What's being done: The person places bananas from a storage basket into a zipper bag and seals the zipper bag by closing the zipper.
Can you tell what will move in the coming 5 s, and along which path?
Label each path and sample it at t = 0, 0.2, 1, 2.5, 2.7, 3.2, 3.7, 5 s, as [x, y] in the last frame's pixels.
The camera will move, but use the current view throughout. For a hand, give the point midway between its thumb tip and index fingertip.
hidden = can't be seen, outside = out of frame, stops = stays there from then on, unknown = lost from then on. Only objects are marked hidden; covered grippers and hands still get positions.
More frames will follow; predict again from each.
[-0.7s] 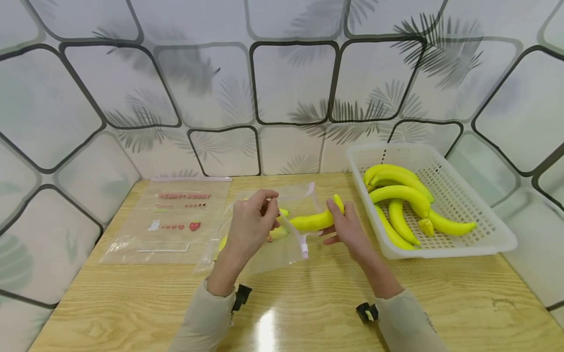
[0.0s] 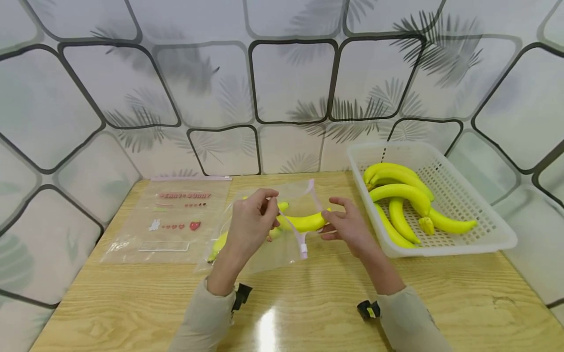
clear zipper bag with pink zipper: [275, 233] [275, 231] [275, 228] [253, 203] [253, 214] [283, 224] [280, 227] [286, 225]
left hand: [279, 198] [278, 197] [276, 196] [231, 151] [250, 159] [285, 195] [272, 203] [275, 200]
right hand: [327, 206] [325, 208] [323, 206] [294, 151] [302, 168] [325, 201] [331, 202] [400, 223]

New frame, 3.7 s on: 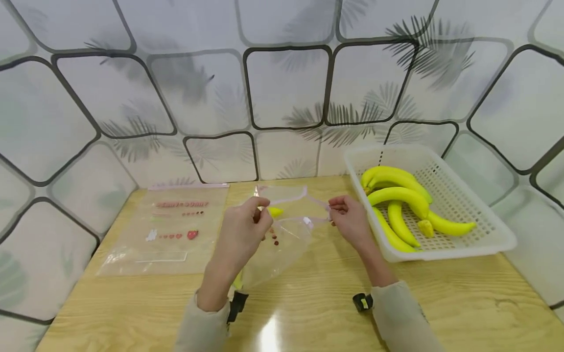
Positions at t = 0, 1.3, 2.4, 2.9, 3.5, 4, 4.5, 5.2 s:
yellow banana with thick stem: [403, 195] [403, 195] [402, 194] [401, 193] [400, 192] [399, 194] [401, 184] [374, 173]
right hand: [329, 207] [398, 226] [406, 218] unknown

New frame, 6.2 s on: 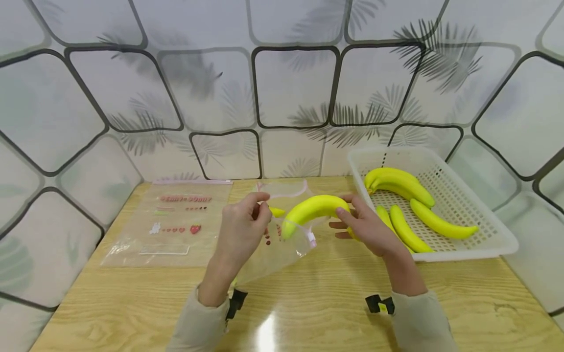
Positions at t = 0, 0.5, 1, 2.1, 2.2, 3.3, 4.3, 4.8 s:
yellow banana with thick stem: [319, 205] [316, 213] [310, 215] [288, 223] [286, 224] [266, 244] stops
right hand: [334, 205] [329, 214] [328, 208] [323, 214] [322, 213] [324, 209] [330, 205] [331, 208]

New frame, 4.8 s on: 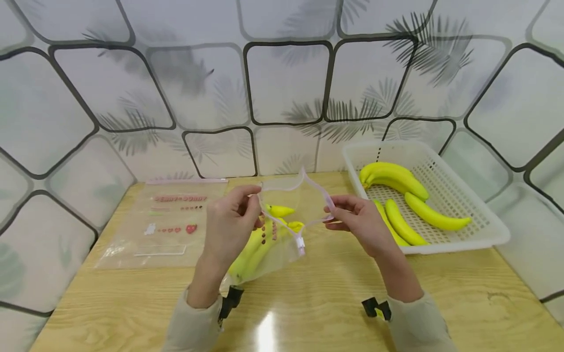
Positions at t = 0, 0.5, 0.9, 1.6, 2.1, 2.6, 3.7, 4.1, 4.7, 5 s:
yellow banana: [400, 224] [398, 219] [396, 216] [395, 216] [400, 213] [405, 191] [361, 198] [341, 210] [325, 216] [315, 219]
left hand: [259, 194] [260, 196] [266, 199] [268, 202] [267, 202] [265, 201] [266, 202] [267, 203] stops
right hand: [327, 204] [365, 195] [394, 224] [394, 240] [389, 232] [410, 192] [374, 200] [356, 213] [337, 210] [332, 211]

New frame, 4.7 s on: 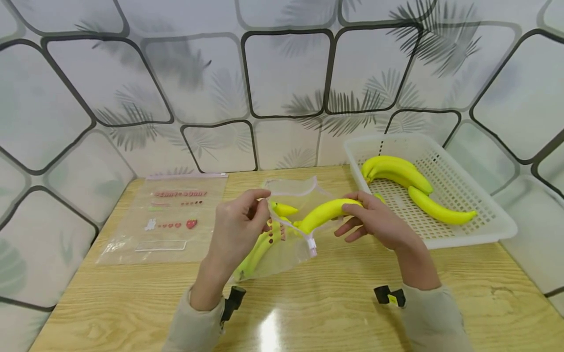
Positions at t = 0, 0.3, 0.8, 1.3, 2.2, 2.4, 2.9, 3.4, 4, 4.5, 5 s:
clear zipper bag with pink zipper: [280, 228] [280, 228] [280, 228] [280, 226] [278, 226] [279, 226] [279, 222] [266, 216] [283, 215] [279, 217] [282, 213]
yellow banana: [326, 211] [316, 215] [306, 215] [265, 240] [261, 245] [261, 246] hidden hidden hidden hidden hidden
left hand: [269, 199] [270, 199] [270, 199] [269, 199] [270, 200] [272, 202] [271, 200] [247, 163] [252, 159] [251, 166] [234, 154]
right hand: [338, 205] [334, 206] [332, 207] [332, 206] [325, 198] [323, 198] [313, 190] [290, 159] [286, 145] [309, 191] [300, 251]

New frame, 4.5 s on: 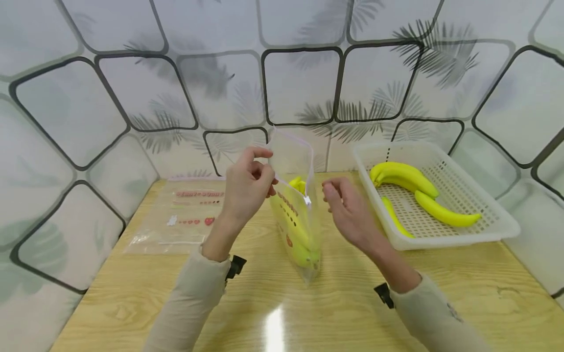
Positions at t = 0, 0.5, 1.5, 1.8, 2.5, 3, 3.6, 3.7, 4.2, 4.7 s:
clear zipper bag with pink zipper: [294, 207] [296, 206] [303, 207] [304, 205] [302, 196] stops
left hand: [270, 161] [254, 153] [285, 201] [285, 207] [271, 222] [261, 191] [258, 190] [253, 187] stops
right hand: [321, 186] [312, 241] [312, 242] [312, 236] [334, 198] [339, 201] [343, 190] [346, 188] [351, 188] [355, 187]

